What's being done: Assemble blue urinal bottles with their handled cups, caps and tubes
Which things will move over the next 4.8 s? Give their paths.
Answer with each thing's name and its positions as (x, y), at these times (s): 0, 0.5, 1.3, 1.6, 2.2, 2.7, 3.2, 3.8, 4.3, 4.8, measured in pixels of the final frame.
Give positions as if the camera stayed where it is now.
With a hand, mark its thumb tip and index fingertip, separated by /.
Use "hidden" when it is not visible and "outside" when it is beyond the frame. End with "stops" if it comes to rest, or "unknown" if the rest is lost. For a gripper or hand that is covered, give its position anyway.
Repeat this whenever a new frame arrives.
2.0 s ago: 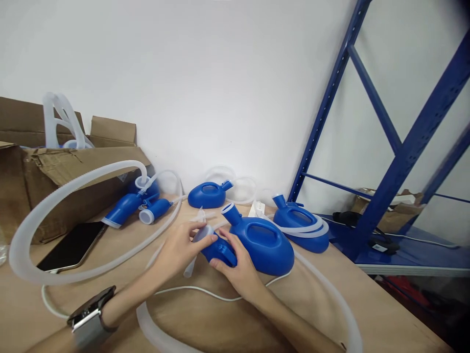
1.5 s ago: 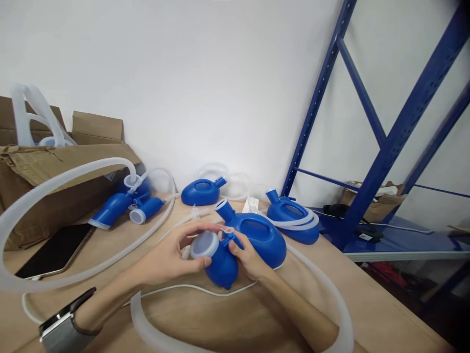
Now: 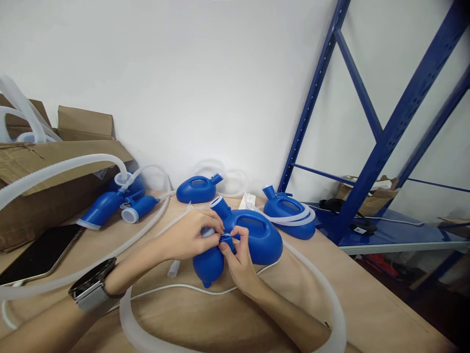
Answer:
small blue handled cup with white lid: (209, 262) (209, 259) (213, 264) (210, 265) (180, 207) (166, 222) (153, 223) (157, 228) (156, 232) (151, 238)
translucent corrugated tube with cap: (317, 274) (317, 274) (317, 274) (317, 274) (317, 274) (317, 274) (151, 345) outside outside outside
left hand: (221, 236)/(224, 242) (219, 238)/(223, 244) (219, 242)/(224, 252) (221, 236)/(225, 244) (179, 198)/(175, 189) (162, 220)/(166, 207) (146, 211)/(146, 215) (144, 220)/(147, 215) (146, 214)/(152, 220) (145, 211)/(147, 225)
right hand: (222, 240)/(229, 237) (220, 240)/(225, 234) (221, 242)/(223, 236) (219, 239)/(222, 234) (196, 269)/(204, 228) (186, 285)/(178, 251) (187, 231)/(183, 233) (194, 232)/(189, 230) (187, 237)/(188, 238) (187, 240)/(187, 240)

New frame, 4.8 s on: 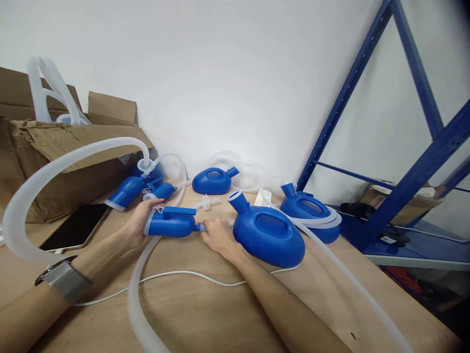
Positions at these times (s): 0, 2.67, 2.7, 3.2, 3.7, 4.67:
translucent corrugated tube with cap: (153, 339) (195, 113) (191, 109) (195, 118) (235, 210) hidden
right hand: (204, 229)/(203, 230) (205, 212)/(197, 217) (205, 212)/(198, 217) (204, 215)/(198, 219) (198, 218)/(195, 226) unknown

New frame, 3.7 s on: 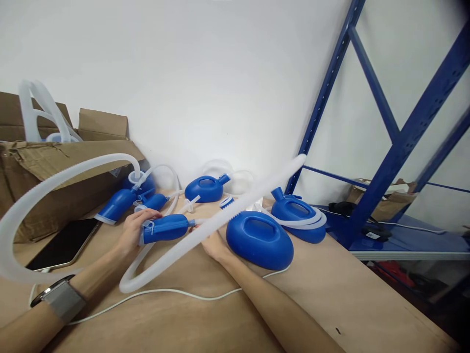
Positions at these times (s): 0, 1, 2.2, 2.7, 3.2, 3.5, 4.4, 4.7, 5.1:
small blue handled cup with white lid: (165, 228) (164, 228) (165, 226) (182, 238) (189, 242) stops
blue urinal bottle: (259, 239) (259, 239) (259, 239) (255, 240) (253, 240) (252, 242) (249, 250) stops
translucent corrugated tube with cap: (224, 216) hidden (199, 165) (242, 340) (237, 332) (235, 322) (317, 305) (317, 309) (317, 314)
left hand: (159, 212)/(159, 216) (156, 210)/(156, 214) (153, 209)/(151, 216) (180, 232)/(182, 231) (191, 213)/(181, 217) (185, 213)/(184, 212) (214, 223)/(213, 214) unknown

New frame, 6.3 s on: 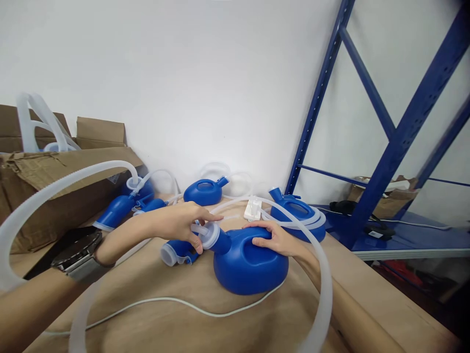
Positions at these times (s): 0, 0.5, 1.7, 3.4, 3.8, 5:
small blue handled cup with white lid: (179, 250) (179, 250) (179, 250) hidden (175, 227) (164, 199)
blue urinal bottle: (250, 260) (251, 261) (249, 264) (255, 238) (248, 234) (220, 213)
translucent corrugated tube with cap: (325, 312) (328, 318) (329, 319) (260, 322) (245, 264) (208, 213)
left hand: (207, 254)/(224, 221) (218, 249)/(230, 224) (223, 245)/(214, 236) unknown
right hand: (249, 240)/(242, 227) (249, 240)/(241, 218) (245, 250)/(228, 238) (259, 216)/(264, 203) (257, 221)/(256, 210) (226, 216)/(233, 202)

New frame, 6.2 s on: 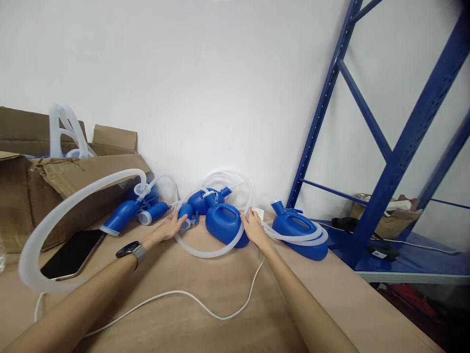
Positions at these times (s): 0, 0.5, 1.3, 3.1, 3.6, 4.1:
translucent corrugated tube with cap: (211, 255) (205, 233) (204, 238) stops
large blue handled cup with white rim: (121, 217) (125, 210) (120, 182) hidden (134, 196) hidden
translucent corrugated tube with cap: (31, 250) (31, 250) (3, 227) hidden (23, 212) hidden
blue urinal bottle: (147, 194) (147, 194) (147, 194) (147, 194) (157, 193) (146, 198)
small blue handled cup with white lid: (154, 213) (154, 213) (154, 213) (150, 205) (165, 205) (165, 205)
left hand: (187, 217)/(182, 213) (146, 206)/(132, 195) (137, 183)/(116, 168) unknown
right hand: (241, 213)/(245, 207) (244, 210)/(250, 207) (268, 195)/(266, 195) (148, 216)/(142, 209) (146, 213)/(146, 209) (160, 210)/(160, 205)

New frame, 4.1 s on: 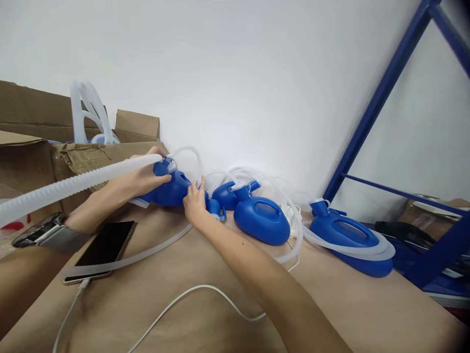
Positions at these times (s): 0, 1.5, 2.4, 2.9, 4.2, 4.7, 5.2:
large blue handled cup with white rim: hidden (246, 264) (223, 292) (226, 312) outside stops
translucent corrugated tube with cap: hidden (74, 220) (147, 190) (154, 185) (158, 184) (168, 177) hidden
blue urinal bottle: (172, 189) hidden (345, 328) (352, 324) hidden (364, 328) (380, 348)

